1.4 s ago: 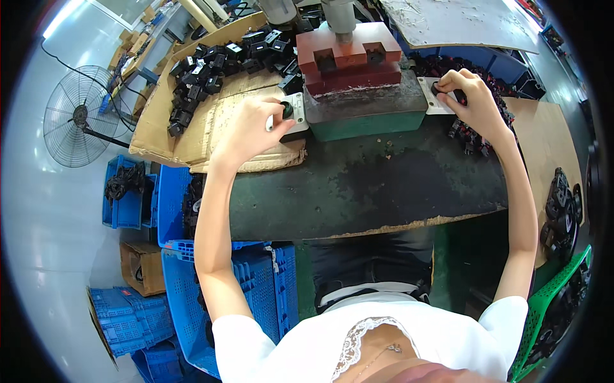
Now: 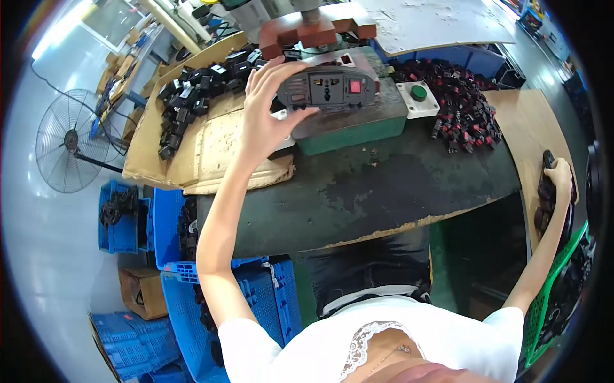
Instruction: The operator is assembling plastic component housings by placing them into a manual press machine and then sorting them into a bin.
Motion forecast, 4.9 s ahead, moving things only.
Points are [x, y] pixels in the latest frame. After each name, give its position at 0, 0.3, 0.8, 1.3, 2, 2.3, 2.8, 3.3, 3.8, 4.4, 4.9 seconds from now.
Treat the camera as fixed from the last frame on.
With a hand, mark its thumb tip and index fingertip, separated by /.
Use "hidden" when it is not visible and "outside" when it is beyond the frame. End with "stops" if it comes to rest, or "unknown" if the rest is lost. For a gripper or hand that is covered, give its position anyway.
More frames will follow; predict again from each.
black oval housing with socket and red switch: [326, 89] [295, 108] [251, 136] [176, 189] hidden hidden hidden hidden hidden hidden hidden
black oval plastic housing: [549, 161] [557, 132] [329, 86] [323, 62] [324, 64] stops
small black socket module: hidden hidden hidden hidden hidden hidden hidden [224, 99] [208, 115] [282, 57] [321, 59]
small red rocker switch: hidden hidden hidden hidden hidden hidden hidden hidden hidden [435, 59] [388, 59]
left hand: [311, 108]/[301, 68] [286, 131]/[267, 90] [248, 167]/[225, 139] [184, 211]/[153, 190] [166, 234]/[145, 231] [195, 139]/[191, 133] [238, 88]/[230, 77] [224, 100]/[216, 93] [210, 115]/[206, 106] [266, 66]/[263, 57] [318, 72]/[308, 52]
right hand: [549, 170]/[556, 164] [557, 147]/[564, 140] [361, 102]/[339, 85] [353, 74]/[330, 60] [332, 71]/[313, 45] [328, 77]/[311, 50] [457, 50]/[451, 49] [445, 101]/[438, 91] [440, 83]/[431, 72] [433, 64]/[427, 49] [397, 67]/[393, 53]

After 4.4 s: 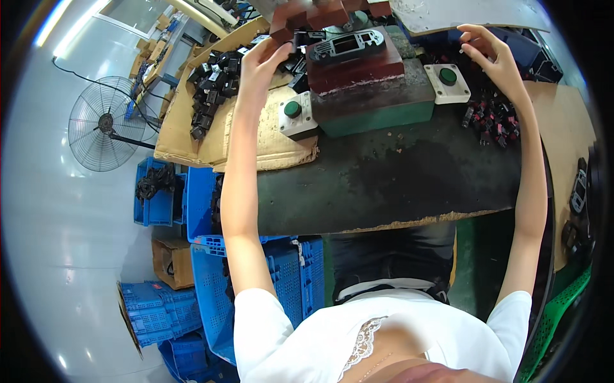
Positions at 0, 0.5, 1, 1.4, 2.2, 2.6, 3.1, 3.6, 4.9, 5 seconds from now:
black oval plastic housing: [347, 46] [347, 46] [347, 46] [347, 46] [347, 46] [347, 46] [347, 46] [347, 46] [261, 129] [253, 136]
small black socket module: [300, 39] [340, 40] [343, 42] [340, 42] [329, 48] [329, 48] [329, 48] [329, 48] [245, 139] [236, 147]
small red rocker switch: [465, 41] [409, 39] [359, 34] [359, 35] [356, 36] [348, 43] [348, 43] [348, 43] [253, 128] [241, 136]
left hand: [290, 48]/[288, 39] [343, 52]/[333, 32] [350, 50]/[346, 33] [346, 49]/[341, 36] [304, 117]/[301, 105] [303, 119]/[298, 111] [303, 114]/[293, 109] [292, 118]/[285, 108] [269, 147]/[238, 125] [265, 157]/[232, 134]
right hand: [467, 47]/[459, 30] [426, 49]/[421, 33] [375, 39]/[372, 32] [373, 37]/[368, 28] [378, 37]/[373, 28] [409, 31]/[402, 21] [458, 83]/[455, 73] [517, 108]/[511, 79] [383, 64]/[363, 39] [367, 53]/[346, 34]

